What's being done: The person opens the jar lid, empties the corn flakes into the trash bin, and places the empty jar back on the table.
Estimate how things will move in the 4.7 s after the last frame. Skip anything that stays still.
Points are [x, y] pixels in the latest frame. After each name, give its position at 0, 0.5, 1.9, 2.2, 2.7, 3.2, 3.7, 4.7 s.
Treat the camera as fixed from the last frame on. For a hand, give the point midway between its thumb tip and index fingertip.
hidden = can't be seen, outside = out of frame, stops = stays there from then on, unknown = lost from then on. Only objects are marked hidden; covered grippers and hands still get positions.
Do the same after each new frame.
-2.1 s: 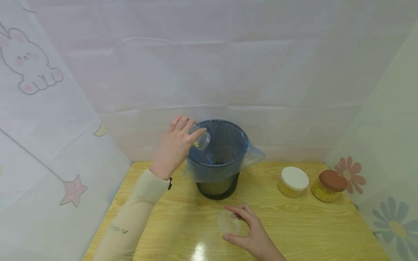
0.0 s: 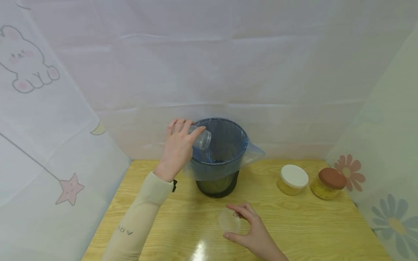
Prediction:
small clear jar: [199, 137] [193, 135] [168, 160] [164, 173] [161, 187] [156, 199] [151, 204] [147, 211]
translucent round lid: [229, 220] [229, 220] [227, 218] [224, 221] [217, 219] [203, 213] [189, 214] [175, 221]
left hand: [200, 134] [198, 136] [172, 160] [168, 170] [166, 187] [160, 199] [156, 204] [150, 210]
right hand: [230, 220] [229, 220] [227, 220] [224, 222] [217, 220] [203, 214] [191, 214] [179, 223]

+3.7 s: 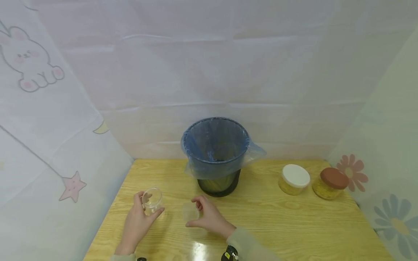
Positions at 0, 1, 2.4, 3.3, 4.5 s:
small clear jar: [152, 202] [149, 209] stops
translucent round lid: [191, 212] [176, 220] [172, 216] stops
left hand: [158, 202] [151, 208] [147, 202] [164, 192] [200, 197]
right hand: [192, 213] [180, 221] [178, 214] [180, 202] [217, 192]

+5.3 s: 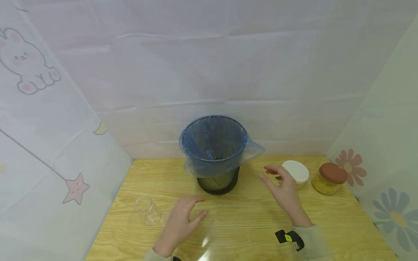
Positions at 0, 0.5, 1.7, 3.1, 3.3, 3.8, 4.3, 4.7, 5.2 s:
white-lidded jar of corn flakes: [295, 175] [291, 174] [290, 174] [276, 168] [274, 169] [265, 173] [246, 184] [231, 194] [222, 202]
left hand: [210, 207] [216, 214] [219, 217] [219, 216] [219, 216] [222, 214] [226, 210] [228, 207] [229, 212]
right hand: [268, 172] [289, 164] [297, 169] [281, 161] [278, 161] [266, 168] [248, 180] [232, 193] [222, 200]

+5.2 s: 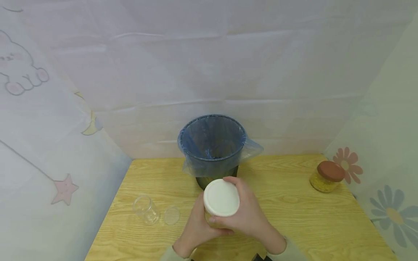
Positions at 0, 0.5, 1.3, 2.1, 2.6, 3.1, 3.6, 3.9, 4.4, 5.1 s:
white-lidded jar of corn flakes: [221, 201] [218, 203] [216, 205] [217, 206] [219, 210] [220, 211] [222, 212] [222, 209] [218, 207] [217, 207]
right hand: [221, 199] [218, 202] [218, 204] [217, 206] [221, 211] [226, 211] [228, 209] [230, 207] [235, 200] [234, 199]

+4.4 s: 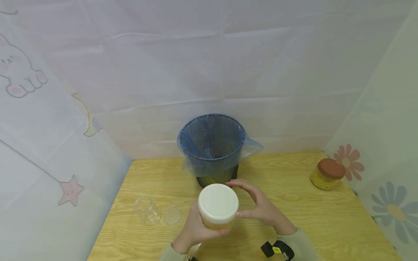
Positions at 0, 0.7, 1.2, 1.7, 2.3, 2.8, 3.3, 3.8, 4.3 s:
right hand: [235, 199] [234, 199] [226, 207] [226, 206] [235, 202] [242, 199] [238, 201] [228, 208] [228, 207]

